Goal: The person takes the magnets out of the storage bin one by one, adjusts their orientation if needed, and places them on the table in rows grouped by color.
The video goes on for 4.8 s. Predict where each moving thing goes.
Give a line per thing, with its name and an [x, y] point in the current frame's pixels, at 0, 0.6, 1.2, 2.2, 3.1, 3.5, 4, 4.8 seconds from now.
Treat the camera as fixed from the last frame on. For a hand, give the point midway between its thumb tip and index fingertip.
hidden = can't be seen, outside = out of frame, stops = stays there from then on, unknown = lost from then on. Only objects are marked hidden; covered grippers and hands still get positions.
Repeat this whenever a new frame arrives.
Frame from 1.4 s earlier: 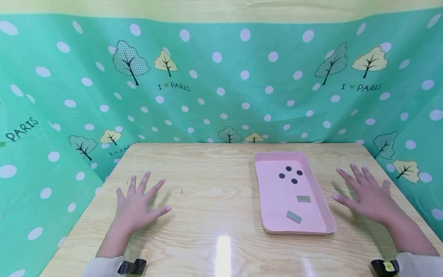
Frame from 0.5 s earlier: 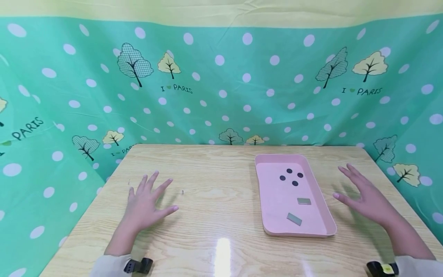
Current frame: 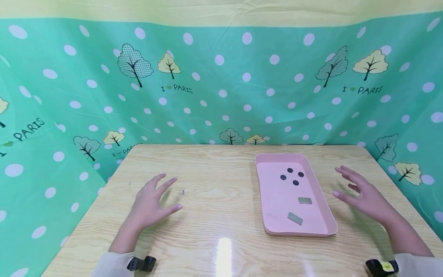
left hand: [174, 193] [183, 193] [190, 193] [206, 193] [226, 193] [238, 192] [248, 196] [262, 203]
right hand: [336, 180] [332, 183] [325, 187] [318, 189] stops

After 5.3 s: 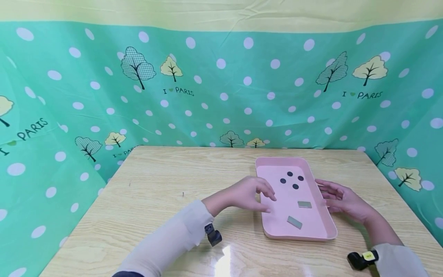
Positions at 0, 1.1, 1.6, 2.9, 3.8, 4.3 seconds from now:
left hand: [271, 207] [291, 218] [298, 222] [292, 225] [293, 223] [289, 216]

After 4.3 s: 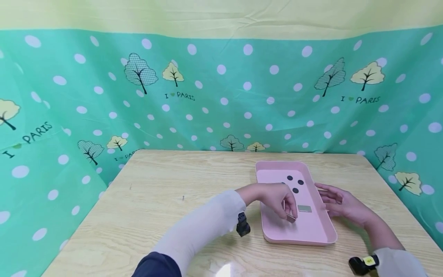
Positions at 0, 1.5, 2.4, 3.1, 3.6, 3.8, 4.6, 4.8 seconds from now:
silver rectangular magnet: [291, 219] [266, 191] [248, 186] [249, 187] [247, 185] [243, 183] stops
left hand: [288, 219] [263, 192] [245, 187] [246, 189] [244, 186] [241, 185] stops

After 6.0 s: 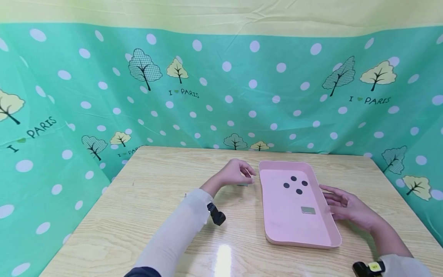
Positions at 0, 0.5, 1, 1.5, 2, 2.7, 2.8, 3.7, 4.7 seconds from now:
left hand: [252, 179] [265, 183] [275, 190] [287, 194] [300, 200] [309, 205] [309, 208] [303, 212] [306, 207]

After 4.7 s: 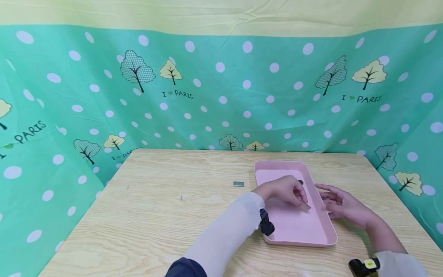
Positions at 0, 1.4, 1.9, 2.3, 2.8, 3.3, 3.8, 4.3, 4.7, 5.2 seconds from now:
silver rectangular magnet: [305, 207] [286, 192] [276, 189] [265, 188] [253, 188] [238, 187] [227, 186] [220, 183] [216, 183] [214, 184]
left hand: [302, 206] [281, 193] [271, 190] [260, 188] [247, 188] [233, 187] [222, 186] [214, 184] [211, 184] [209, 186]

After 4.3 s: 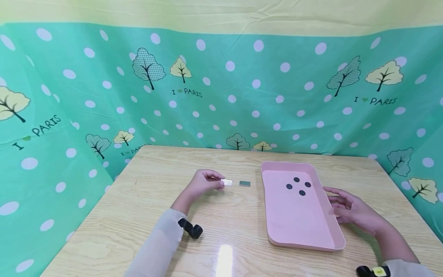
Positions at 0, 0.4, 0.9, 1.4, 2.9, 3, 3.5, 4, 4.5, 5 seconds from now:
silver rectangular magnet: [226, 182] [222, 182] [220, 182] stops
left hand: [221, 183] [218, 183] [216, 184] [213, 183] [215, 181] [217, 180] [224, 178] [237, 179] [251, 180] [268, 180]

